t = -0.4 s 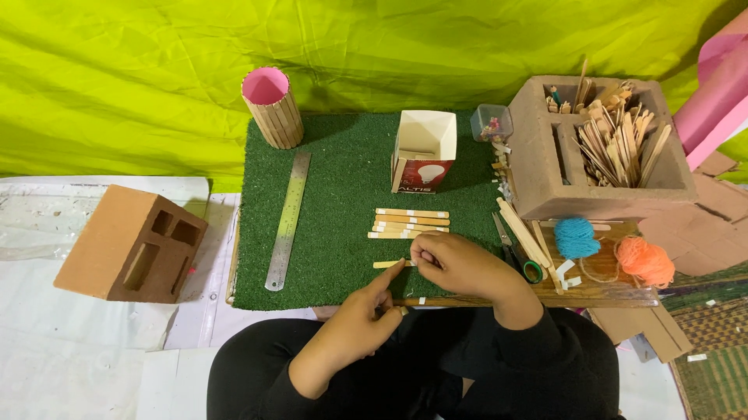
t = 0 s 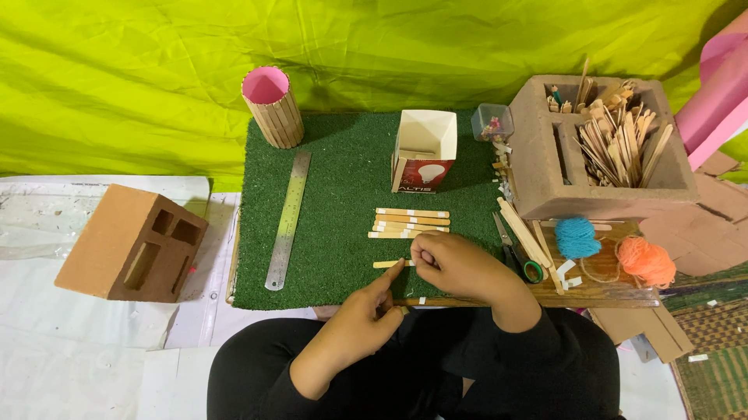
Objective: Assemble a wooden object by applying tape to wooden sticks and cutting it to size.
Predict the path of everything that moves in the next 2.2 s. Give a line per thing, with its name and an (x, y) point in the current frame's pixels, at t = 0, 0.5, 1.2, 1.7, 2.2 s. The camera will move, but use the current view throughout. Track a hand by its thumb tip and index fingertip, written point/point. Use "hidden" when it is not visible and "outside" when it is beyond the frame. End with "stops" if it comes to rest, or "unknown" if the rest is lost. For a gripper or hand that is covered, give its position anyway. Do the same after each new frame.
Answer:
flat wooden craft stick with tape: (407, 264) (405, 264) (411, 263) (410, 234) (409, 229)
left hand: (400, 310)/(403, 260) (397, 312)/(404, 263) (398, 311)/(407, 265) (405, 319)/(420, 277) (401, 320)/(418, 279)
right hand: (421, 263)/(427, 268) (411, 263)/(424, 270) (420, 271)/(418, 262) (443, 238)/(432, 236) (427, 230)/(420, 227)

